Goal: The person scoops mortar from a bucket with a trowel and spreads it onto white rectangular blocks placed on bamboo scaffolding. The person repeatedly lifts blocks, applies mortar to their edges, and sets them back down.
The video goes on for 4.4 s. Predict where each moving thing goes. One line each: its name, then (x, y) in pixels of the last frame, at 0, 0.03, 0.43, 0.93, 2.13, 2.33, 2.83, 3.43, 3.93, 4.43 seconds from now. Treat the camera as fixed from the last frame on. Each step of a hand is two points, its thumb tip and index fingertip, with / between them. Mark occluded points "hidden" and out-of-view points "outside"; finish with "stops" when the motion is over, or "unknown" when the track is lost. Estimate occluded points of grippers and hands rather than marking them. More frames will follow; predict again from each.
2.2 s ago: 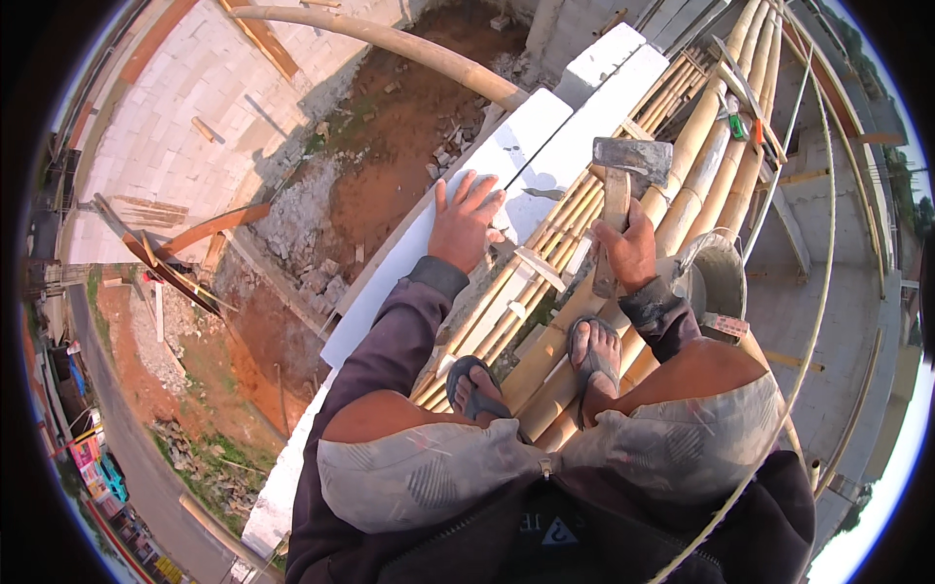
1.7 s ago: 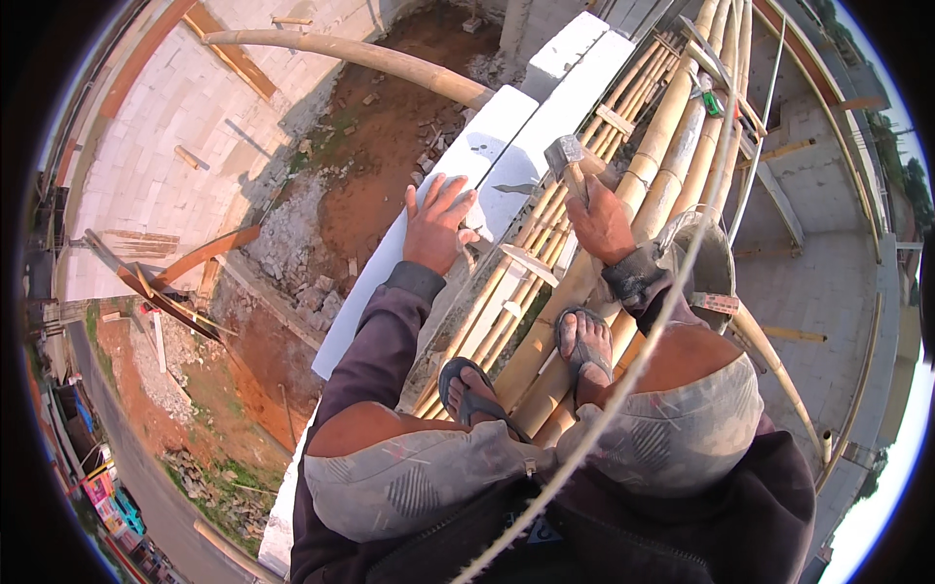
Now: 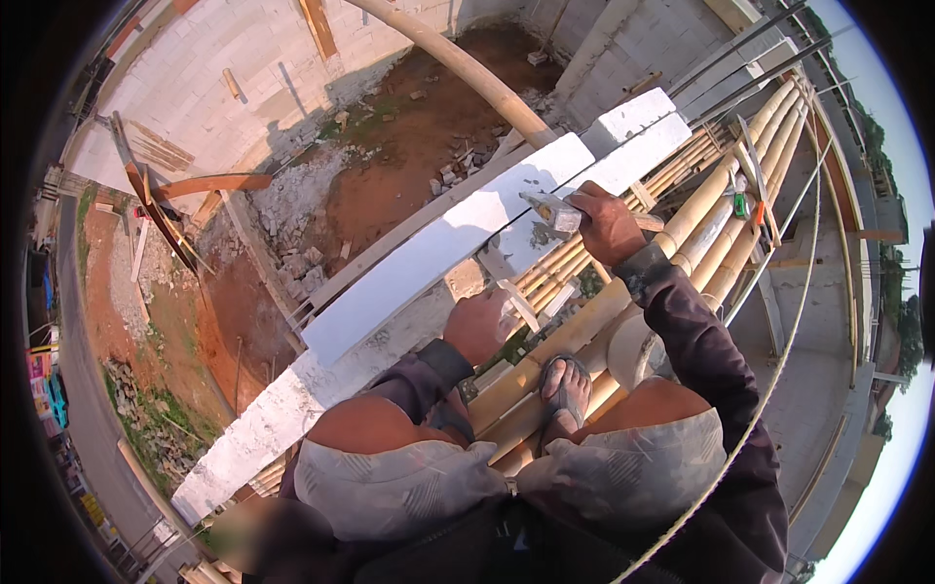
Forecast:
hammer with wooden handle: (581, 218) (579, 211) (581, 215) (721, 249) (705, 269) stops
mortar trowel: (676, 368) (676, 368) (676, 368) (676, 368) (700, 365) (678, 379) (702, 303) (545, 194) (627, 187) (703, 376)
left hand: (515, 321)/(504, 303) (515, 320)/(503, 304) (512, 322)/(500, 306) (413, 243)/(410, 221) (412, 243)/(414, 222) (411, 245)/(409, 220) (431, 285)/(417, 220) stops
right hand: (586, 220)/(571, 211) (582, 213)/(562, 202) (587, 225)/(573, 221) (712, 264)/(715, 250) (718, 409)/(727, 394) (693, 427)/(700, 420) (708, 363)/(706, 360) (588, 212)/(581, 195) (658, 232)/(666, 223) (714, 415)/(722, 408)

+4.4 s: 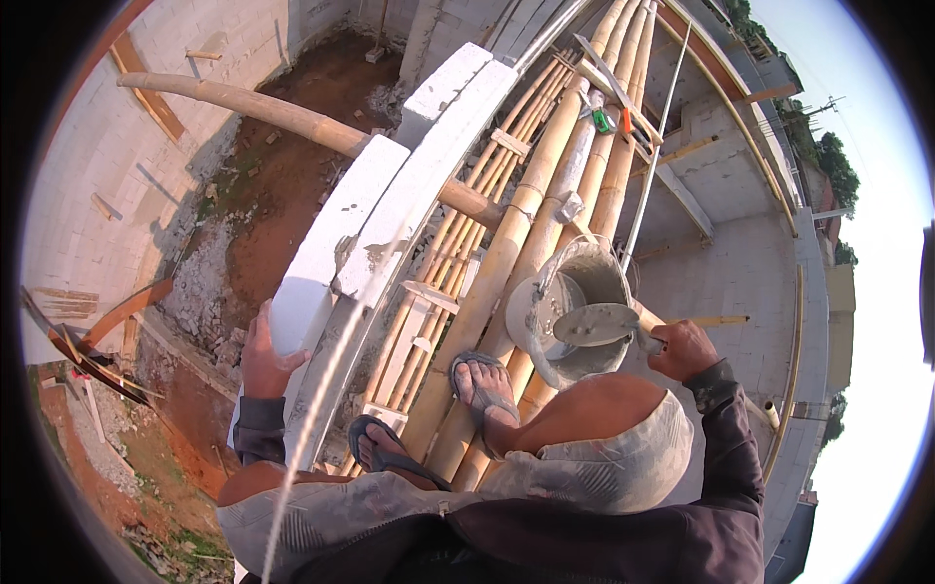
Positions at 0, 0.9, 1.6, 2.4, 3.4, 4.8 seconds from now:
hammer with wooden handle: (577, 219) (554, 165) (305, 210) (278, 238) (267, 295) (336, 176)
left hand: (308, 356)/(268, 302) (303, 370)/(266, 331) (304, 368)/(266, 329) (303, 368)/(269, 329) (303, 367)/(271, 329) (323, 334)/(288, 290)
right hand: (649, 353)/(656, 341) (588, 186)/(586, 174) (335, 185)/(330, 182) (299, 209)/(299, 201) (277, 269)/(278, 264) (351, 155)/(348, 149)

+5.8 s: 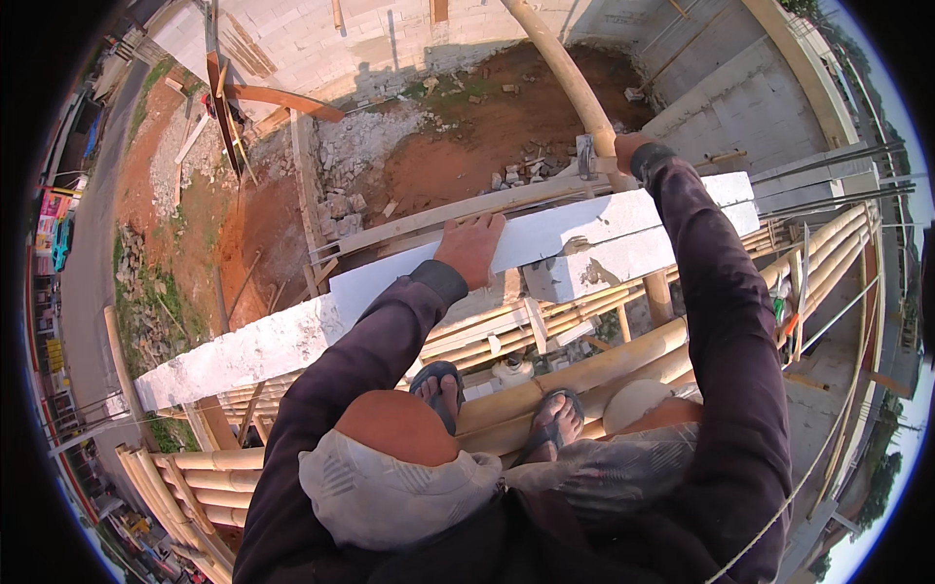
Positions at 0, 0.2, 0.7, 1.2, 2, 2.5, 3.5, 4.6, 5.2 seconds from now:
hammer with wooden handle: (600, 161) (662, 145) (675, 231) (651, 231) (721, 232) (783, 464) (786, 407) (688, 359) (694, 380)
gray mortar bucket: (646, 404) (646, 404) (646, 404) (646, 404) (646, 404) (646, 404) (761, 381) (782, 333) (782, 333)
left hand: (491, 278)/(497, 226) (493, 281)/(495, 225) (499, 274)/(502, 223) (500, 275)/(502, 216) (472, 243)/(472, 215) (629, 282)/(628, 274) (759, 322)/(742, 322) (749, 209)/(752, 197) (802, 323)/(800, 316)
right hand: (624, 162)/(625, 156) (679, 184)/(689, 172) (673, 267)/(685, 263) (654, 270)/(665, 258) (698, 269)/(702, 268) (757, 470)/(755, 471) (764, 406)/(761, 404) (660, 373)/(674, 366) (702, 441)/(706, 444)

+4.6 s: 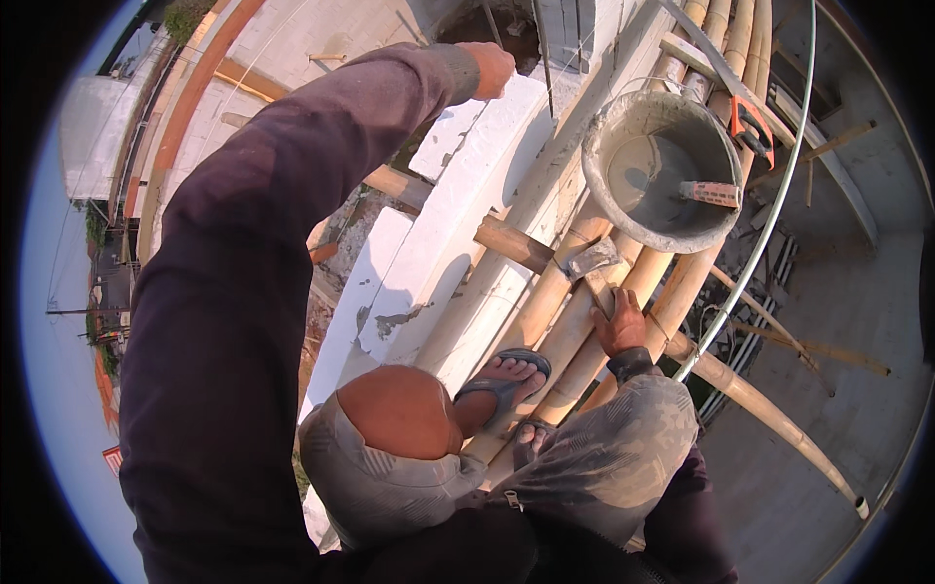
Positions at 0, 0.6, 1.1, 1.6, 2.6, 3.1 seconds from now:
hammer with wooden handle: (600, 288) (614, 309) stops
long white pipe: (779, 204) (779, 204) (763, 272) (767, 387) (716, 355) (709, 341)
thin tie wire: (713, 318) (713, 318) (713, 318) (726, 408) (709, 516) (687, 561)
left hand: (497, 96)/(494, 79) (654, 144)/(646, 137) (716, 361)/(722, 348) (724, 324)/(723, 305) (794, 281)/(781, 304) (784, 287)/(779, 297)
right hand: (597, 315)/(614, 293) (721, 343)/(730, 343) (660, 381)/(674, 384) (688, 405)/(682, 410) (726, 493)/(711, 492) (660, 546)/(668, 540)

